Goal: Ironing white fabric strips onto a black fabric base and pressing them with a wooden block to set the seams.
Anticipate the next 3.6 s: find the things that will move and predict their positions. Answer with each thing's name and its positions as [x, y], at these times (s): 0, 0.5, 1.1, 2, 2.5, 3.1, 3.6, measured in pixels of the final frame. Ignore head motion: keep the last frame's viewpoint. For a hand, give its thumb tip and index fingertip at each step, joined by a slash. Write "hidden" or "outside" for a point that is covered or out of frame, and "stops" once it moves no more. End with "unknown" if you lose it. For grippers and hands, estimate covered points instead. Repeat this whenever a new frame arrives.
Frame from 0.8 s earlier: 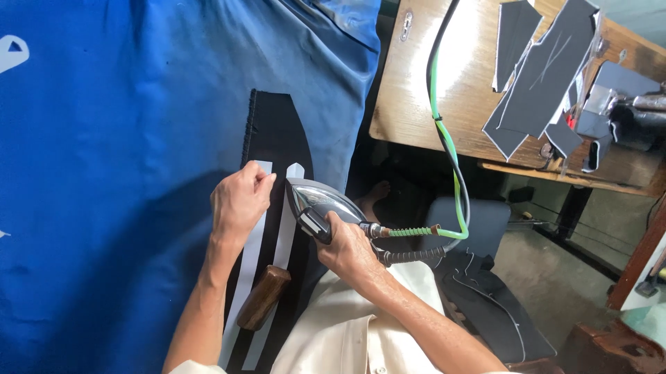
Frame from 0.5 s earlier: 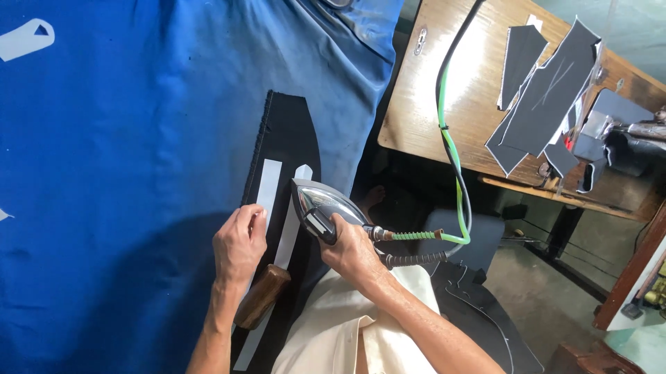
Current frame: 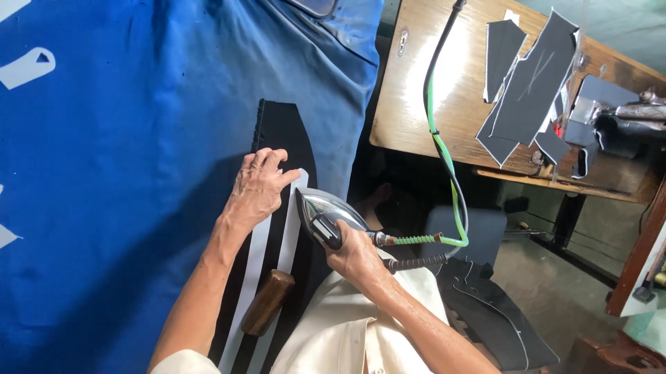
steam iron: [330, 218] [322, 213] [305, 212] [275, 213] [278, 218] [280, 214] [278, 239]
wooden pressing block: [267, 302] [267, 302] [264, 309] [222, 312] [230, 297] [249, 274] [251, 271]
left hand: [277, 172]/[297, 177] [269, 172]/[284, 179] [284, 300]/[264, 278] [230, 294]/[198, 303] [234, 277]/[200, 288] [254, 263]/[228, 258] [257, 260]/[231, 258]
right hand: [325, 244]/[332, 243] [317, 236]/[324, 237] [303, 228]/[303, 219] [302, 234]/[301, 228] [306, 237]/[305, 228] [305, 237]/[296, 233] [314, 216]/[271, 224]

